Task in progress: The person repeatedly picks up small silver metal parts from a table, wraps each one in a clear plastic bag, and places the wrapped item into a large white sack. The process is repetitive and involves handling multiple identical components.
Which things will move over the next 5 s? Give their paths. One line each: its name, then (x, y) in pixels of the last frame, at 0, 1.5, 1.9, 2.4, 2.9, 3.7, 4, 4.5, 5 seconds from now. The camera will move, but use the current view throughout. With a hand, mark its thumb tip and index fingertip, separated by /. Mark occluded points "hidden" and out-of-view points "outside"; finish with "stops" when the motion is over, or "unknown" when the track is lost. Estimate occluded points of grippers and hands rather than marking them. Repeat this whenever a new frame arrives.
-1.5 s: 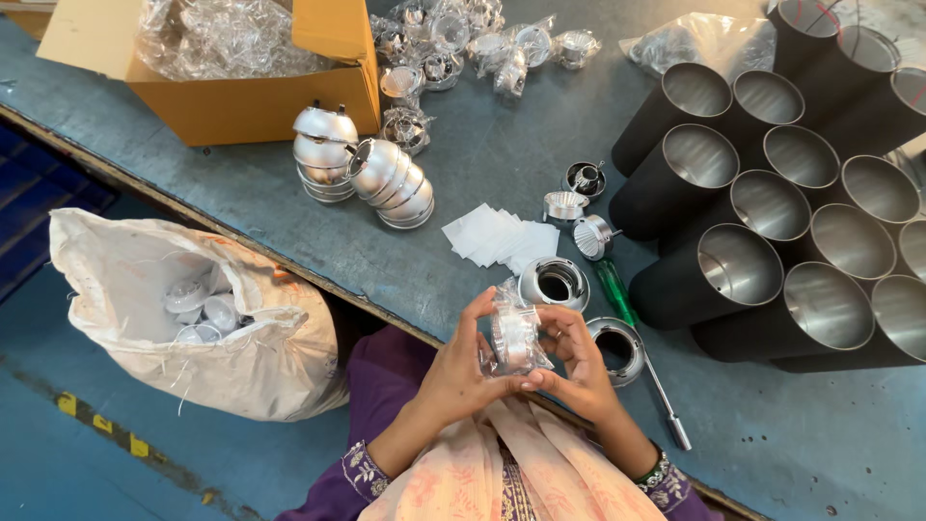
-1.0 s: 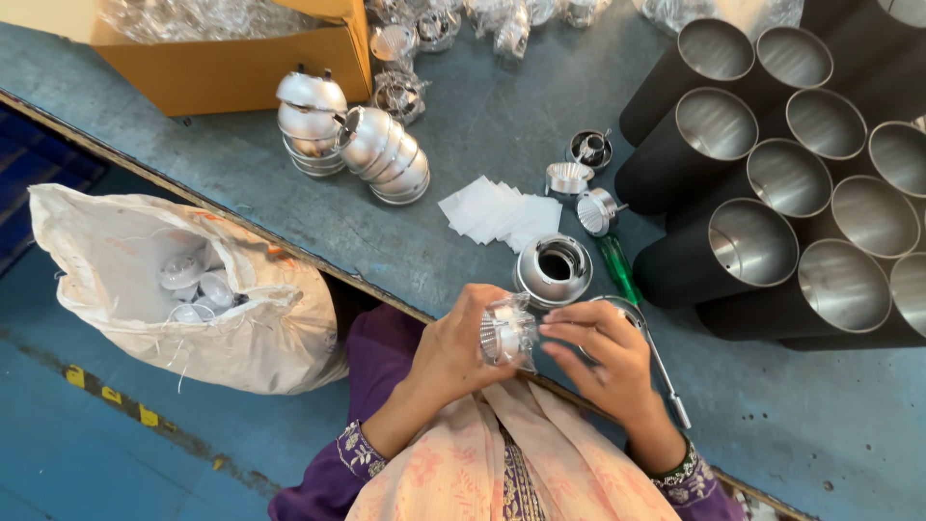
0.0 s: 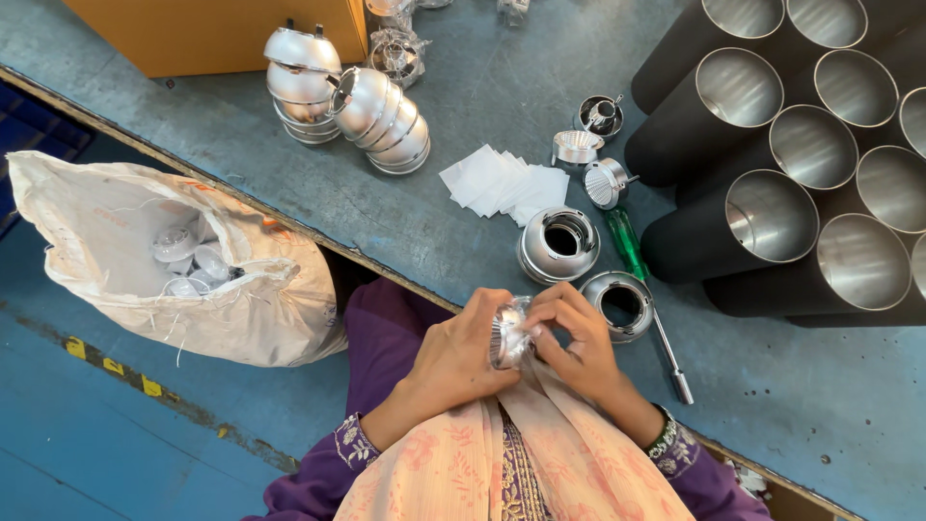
silver reflector cup: (508, 336) (512, 336) (620, 216) (536, 133) (530, 158) stops
clear plastic bag: (511, 331) (515, 339) (453, 267) (439, 217) (442, 211) hidden hidden (455, 233) (448, 228)
left hand: (514, 373)/(505, 297) (533, 367)/(522, 285) (461, 273)/(438, 225) (432, 216)/(432, 183) (450, 214)/(439, 201) unknown
right hand: (534, 329)/(530, 323) (543, 338)/(533, 314) (669, 218)/(669, 220) (530, 116)/(534, 108) outside outside outside outside (565, 20)/outside

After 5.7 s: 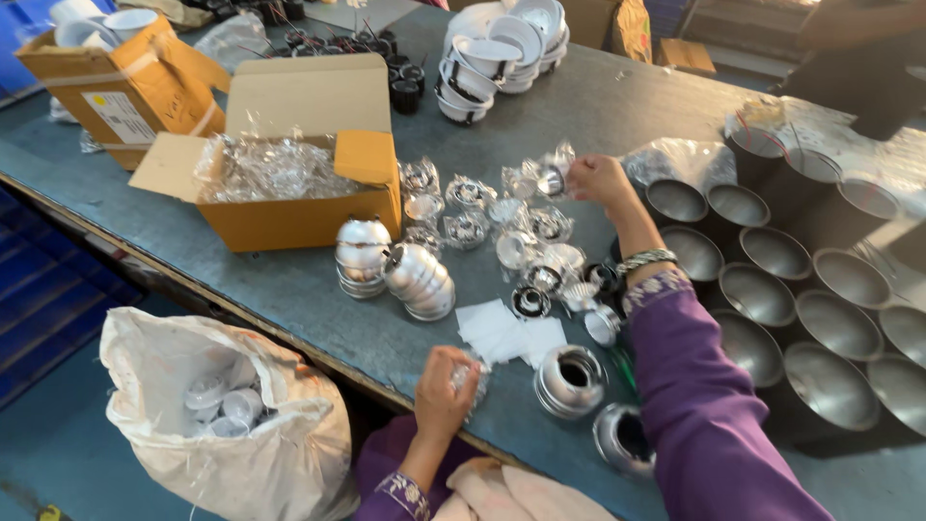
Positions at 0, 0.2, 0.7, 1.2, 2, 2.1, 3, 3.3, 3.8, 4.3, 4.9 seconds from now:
clear plastic bag: (467, 381) (470, 385) (518, 488) hidden hidden hidden hidden hidden hidden outside (509, 515)
silver reflector cup: (550, 178) (571, 256) (577, 432) (545, 459) (534, 465) (532, 466) (557, 481) (572, 491) (558, 470) (531, 469) (523, 446)
clear plastic bag: (553, 172) (574, 251) (576, 428) (543, 451) (536, 464) (534, 465) (559, 475) (572, 489) (574, 450) (564, 437) (557, 431)
left hand: (476, 366)/(465, 363) (469, 369)/(466, 351) (533, 449)/(529, 431) (572, 502)/(553, 420) (556, 504)/(529, 424) (553, 505)/(529, 418) (573, 512)/(554, 438) outside/(559, 447) (587, 504)/(544, 427) (522, 485)/(556, 428) (503, 443)/(520, 407)
right hand: (567, 175)/(568, 174) (610, 243)/(589, 235) (607, 412)/(575, 396) (567, 430)/(563, 406) (553, 468)/(548, 441) (551, 468)/(544, 440) (582, 452)/(574, 460) (610, 457)/(595, 466) (620, 401)/(603, 413) (619, 398)/(608, 407) (614, 422)/(616, 401)

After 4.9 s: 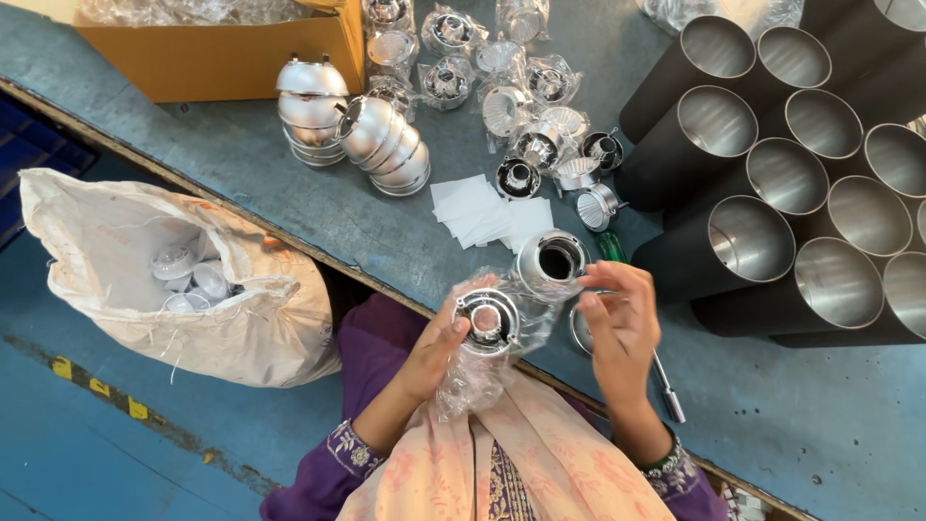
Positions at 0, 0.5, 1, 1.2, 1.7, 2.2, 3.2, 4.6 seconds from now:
clear plastic bag: (466, 385) (478, 381) (472, 357) (472, 350) (401, 300) (434, 301) (385, 357) (388, 375)
silver reflector cup: (485, 321) (501, 319) (517, 308) (524, 303) (602, 224) (582, 178) (606, 199) (606, 199)
clear plastic bag: (524, 307) (498, 306) (494, 296) (491, 298) (417, 237) (450, 264) (400, 320) (449, 456)
silver reflector cup: (537, 149) (537, 149) (537, 149) (537, 149) (537, 149) (537, 149) (503, 305) (495, 390)
clear plastic bag: (537, 146) (537, 146) (537, 146) (537, 146) (537, 146) (537, 146) (499, 304) (495, 389)
left hand: (461, 318)/(487, 281) (480, 308)/(501, 281) (482, 290)/(492, 287) (478, 289)/(481, 293) (385, 258)/(368, 260) (433, 266)/(424, 264) (395, 301)/(373, 307) (497, 429)/(500, 352)
right hand: (586, 299)/(592, 278) (523, 346)/(528, 312) (539, 327)/(550, 315) (549, 321)/(560, 309) (633, 223)/(633, 221) (563, 186)/(578, 167) (527, 314)/(509, 268) (527, 403)/(513, 372)

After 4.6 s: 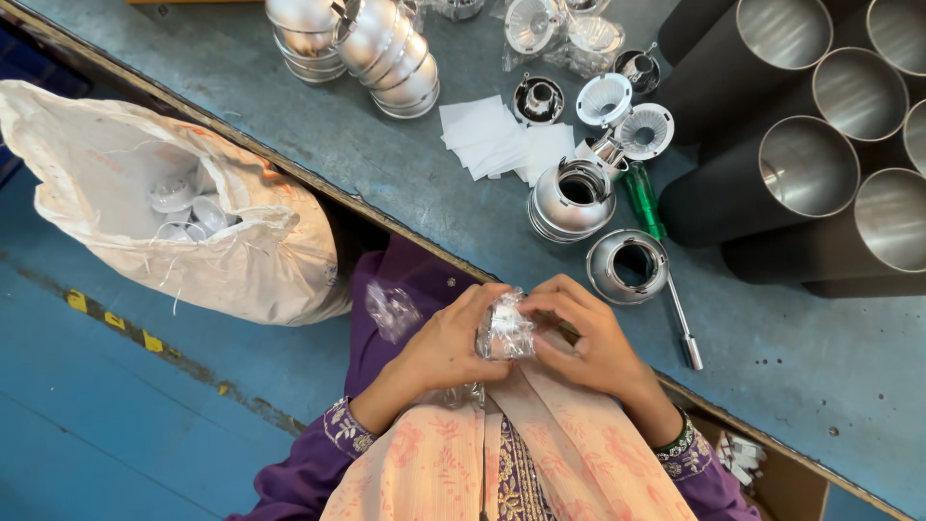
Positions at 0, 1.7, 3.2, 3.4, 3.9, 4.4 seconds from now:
silver reflector cup: (505, 327) (474, 305) (471, 290) (476, 273) (475, 304) (490, 321)
clear plastic bag: (505, 326) (474, 303) (471, 288) (476, 273) (475, 302) (492, 321)
left hand: (507, 366)/(511, 288) outside outside (345, 42)/(370, 12) (500, 339)/(487, 264) (501, 348)/(509, 284)
right hand: (539, 340)/(525, 308) (495, 295)/(490, 278) (490, 277)/(487, 263) (498, 263)/(495, 245) (500, 314)/(494, 297) (519, 327)/(516, 318)

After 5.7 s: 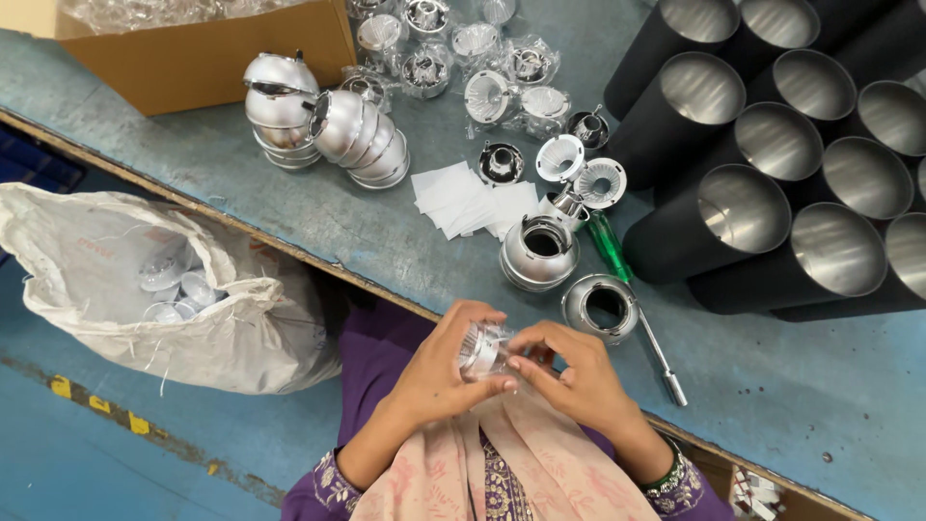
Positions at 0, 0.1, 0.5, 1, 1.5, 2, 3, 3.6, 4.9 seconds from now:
silver reflector cup: (483, 353) (485, 358) (485, 360) (496, 356) (574, 309) (568, 205) (567, 220) stops
clear plastic bag: (486, 355) (493, 364) (494, 368) (508, 359) (495, 333) (394, 233) (382, 250) (393, 245) (438, 394)
silver reflector cup: (488, 97) (488, 97) (488, 97) (488, 97) (488, 97) (488, 97) (488, 97) (465, 125) (452, 336)
clear plastic bag: (488, 100) (488, 100) (488, 100) (488, 100) (488, 100) (488, 100) (488, 100) (465, 125) (450, 339)
bagged silver reflector: (530, 62) (530, 62) (530, 62) (530, 62) (530, 62) (530, 62) (495, 56) (515, 71) (515, 71)
left hand: (513, 389)/(498, 317) (513, 395)/(501, 319) (512, 399)/(499, 320) (517, 394)/(499, 310) (466, 334)/(471, 310) (380, 242)/(401, 219) (406, 239)/(389, 245) (397, 241)/(398, 230) (444, 377)/(465, 295)
right hand: (520, 364)/(519, 349) (524, 362)/(518, 351) (518, 369)/(506, 354) (534, 352)/(538, 340) (597, 313)/(598, 303) (590, 178)/(595, 174) (502, 74)/(499, 59) (465, 126)/(463, 89) (508, 359)/(512, 338)

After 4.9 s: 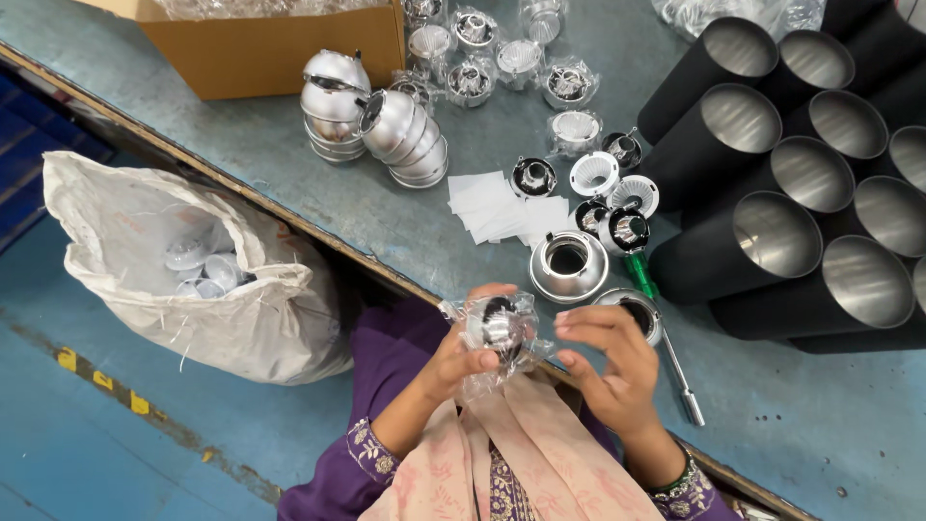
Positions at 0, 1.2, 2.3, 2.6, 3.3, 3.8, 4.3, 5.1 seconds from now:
silver reflector cup: (499, 327) (512, 362) (502, 348) (496, 345) (524, 334) (570, 270) (588, 85) hidden
clear plastic bag: (496, 330) (514, 360) (513, 353) (519, 345) (504, 334) (469, 285) (460, 239) (468, 259)
left hand: (495, 363)/(513, 290) (521, 401)/(518, 320) (510, 391)/(506, 309) (509, 386)/(502, 306) (500, 373)/(500, 301) (416, 295)/(429, 276) (439, 245)/(453, 237) (467, 234)/(453, 243)
right hand: (558, 350)/(564, 330) (547, 374)/(537, 353) (582, 342)/(580, 343) (599, 333)/(607, 331) (558, 344)/(551, 337) (626, 280)/(611, 273) (613, 74)/(621, 73) (571, 137)/(575, 113)

